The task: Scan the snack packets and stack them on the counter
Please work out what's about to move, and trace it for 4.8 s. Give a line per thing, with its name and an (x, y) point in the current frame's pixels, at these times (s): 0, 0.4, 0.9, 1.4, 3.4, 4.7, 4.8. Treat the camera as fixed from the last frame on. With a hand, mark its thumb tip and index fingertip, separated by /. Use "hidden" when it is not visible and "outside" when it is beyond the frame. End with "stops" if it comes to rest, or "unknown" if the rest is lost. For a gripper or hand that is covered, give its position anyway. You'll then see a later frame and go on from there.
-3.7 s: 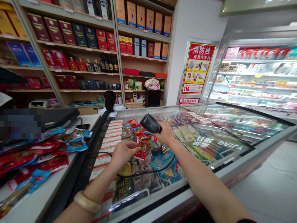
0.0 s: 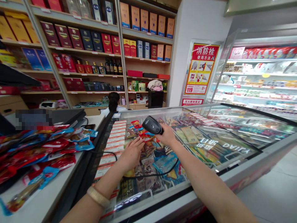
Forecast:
black handheld barcode scanner: (152, 126) (153, 126) (144, 136) (141, 137) (149, 129) (151, 128) (149, 130)
red snack packet: (142, 147) (131, 141) (114, 145) (116, 147) hidden hidden hidden
red snack packet: hidden hidden hidden hidden hidden (110, 140) (96, 142)
left hand: (138, 152)/(147, 146) (127, 135)/(129, 131) (116, 136)/(118, 132) (118, 136)/(119, 130) (91, 121)/(87, 115) (113, 137)/(110, 134) (113, 138)/(109, 136)
right hand: (154, 133)/(154, 129) (154, 133)/(154, 129) (147, 144)/(146, 141) (145, 147)/(143, 144) (150, 137)/(149, 134) (152, 136)/(150, 132) (150, 139)/(149, 134)

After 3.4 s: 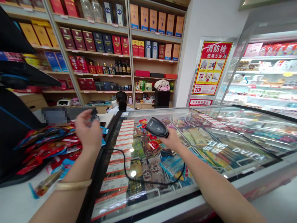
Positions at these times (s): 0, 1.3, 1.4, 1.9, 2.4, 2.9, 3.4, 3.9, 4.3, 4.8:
black handheld barcode scanner: (157, 128) (159, 127) (157, 130) (147, 144) (148, 144) (152, 135) (158, 129) (161, 124) (160, 124) (159, 127)
red snack packet: hidden (121, 137) (109, 138) (117, 141) (118, 141) (111, 134) (105, 144) stops
red snack packet: hidden hidden hidden hidden hidden hidden hidden (146, 127) (146, 127) (128, 131)
left hand: (104, 118)/(101, 113) (123, 134)/(120, 131) (123, 135)/(119, 134) (129, 137)/(128, 135) (131, 136)/(130, 135) (105, 129)/(103, 133) (95, 136)/(99, 132) (144, 142)/(149, 140) (141, 139)/(148, 133) (130, 129)/(121, 118)
right hand: (158, 137)/(157, 133) (160, 136)/(158, 131) (158, 138)/(157, 134) (150, 154)/(149, 148) (149, 153)/(150, 148) (152, 145)/(152, 140) (159, 137)/(158, 133) (161, 131)/(162, 129) (160, 132)/(161, 129) (159, 135)/(159, 132)

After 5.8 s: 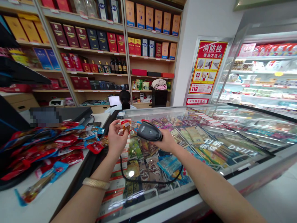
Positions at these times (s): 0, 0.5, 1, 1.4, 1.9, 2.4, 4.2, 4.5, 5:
black handheld barcode scanner: (149, 132) (153, 128) (155, 126) (154, 127) (154, 128) (154, 128) (149, 134) (150, 132) (153, 129)
red snack packet: (124, 126) (109, 138) (104, 140) stops
blue snack packet: hidden (139, 131) (139, 131) (139, 131) (138, 132) (122, 132) (128, 129) (104, 123) (101, 131)
left hand: (128, 130)/(121, 121) (105, 137)/(105, 138) (132, 138)/(135, 131) (137, 139)/(138, 132) (140, 138)/(139, 132) (121, 131)/(119, 131) (128, 131)/(128, 131) (106, 128)/(104, 128) (103, 130)/(95, 128)
right hand: (151, 142)/(151, 136) (154, 137)/(154, 133) (157, 135)/(156, 132) (156, 136)/(156, 133) (156, 137)/(155, 133) (155, 136)/(156, 133) (151, 143)/(150, 134) (152, 141)/(152, 134) (156, 137)/(155, 132)

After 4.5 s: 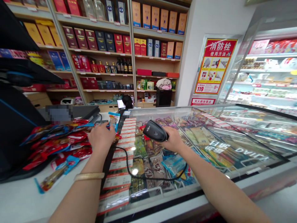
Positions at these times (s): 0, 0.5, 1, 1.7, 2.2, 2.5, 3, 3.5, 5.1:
black handheld barcode scanner: (155, 131) (158, 128) (158, 127) (157, 129) (154, 130) (155, 129) (157, 129) (158, 128) (160, 125)
blue snack packet: (113, 121) (110, 128) (105, 129) (105, 129) (105, 129) (105, 129) (105, 129) hidden hidden
red snack packet: (143, 132) (143, 132) (145, 132) (127, 117) (132, 118) (134, 119) (120, 117) hidden hidden
left hand: (113, 126)/(111, 126) (110, 128)/(103, 125) (138, 146)/(147, 141) (131, 124)/(125, 118) (131, 123)/(127, 119) (134, 123)/(129, 120) (121, 124)/(121, 116) (116, 132)/(117, 129) unknown
right hand: (157, 140)/(157, 133) (161, 136)/(160, 131) (161, 136)/(160, 131) (160, 136)/(159, 131) (157, 139)/(156, 136) (157, 138)/(157, 135) (158, 138)/(157, 133) (160, 136)/(160, 133) (161, 133)/(161, 130)

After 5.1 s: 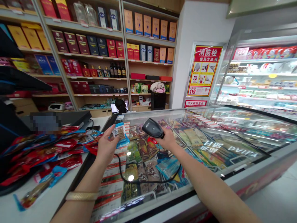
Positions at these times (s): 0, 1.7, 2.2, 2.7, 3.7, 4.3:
black handheld barcode scanner: (153, 129) (149, 135) (160, 123) (160, 124) (148, 135) (148, 135)
red snack packet: (152, 142) (152, 142) (152, 142) (152, 142) (125, 129) (114, 125)
right hand: (154, 137)/(154, 134) (152, 142)/(151, 137) (160, 131)/(162, 128) (161, 132)/(162, 127) (151, 143)/(151, 139) (152, 143)/(151, 139)

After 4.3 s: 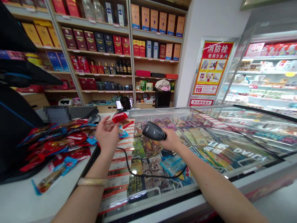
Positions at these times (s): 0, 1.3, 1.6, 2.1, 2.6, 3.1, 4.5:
black handheld barcode scanner: (154, 132) (159, 126) (158, 132) (158, 134) (158, 134) (159, 133) (164, 131)
blue snack packet: (122, 133) (122, 133) (122, 133) (122, 133) (116, 133) (121, 128) (154, 140)
red snack packet: (121, 120) hidden (109, 142) stops
left hand: (119, 123)/(111, 117) (119, 130)/(124, 123) (137, 140)/(144, 137) (129, 140)/(134, 137) (118, 142)/(125, 138) (124, 129)/(118, 122) (152, 141)/(150, 132)
right hand: (157, 140)/(156, 135) (161, 135)/(161, 130) (162, 139)/(162, 134) (161, 141)/(162, 136) (161, 142)/(161, 136) (160, 141)/(160, 135) (166, 139)/(165, 134)

